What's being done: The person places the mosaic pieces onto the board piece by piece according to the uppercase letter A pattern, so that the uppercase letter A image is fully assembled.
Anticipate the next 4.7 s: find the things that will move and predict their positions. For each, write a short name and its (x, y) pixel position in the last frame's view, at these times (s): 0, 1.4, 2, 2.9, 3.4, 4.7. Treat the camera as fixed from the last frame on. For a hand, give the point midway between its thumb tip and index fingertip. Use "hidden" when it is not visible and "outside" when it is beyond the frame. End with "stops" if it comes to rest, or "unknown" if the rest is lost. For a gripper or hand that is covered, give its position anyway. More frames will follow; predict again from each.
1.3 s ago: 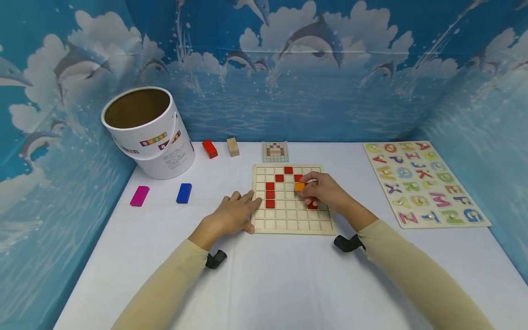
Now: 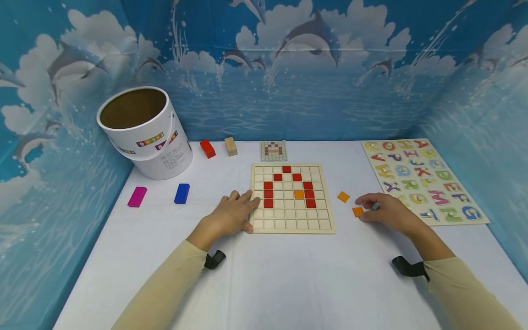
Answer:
orange square mosaic tile: (358, 212) (302, 187) (289, 194) (289, 194) (289, 194) hidden
orange square mosaic tile: (343, 196) (343, 196) (343, 196) (343, 196) (342, 198) (281, 192)
right hand: (364, 210) (311, 187) (297, 194) (351, 193) (350, 191) (287, 194)

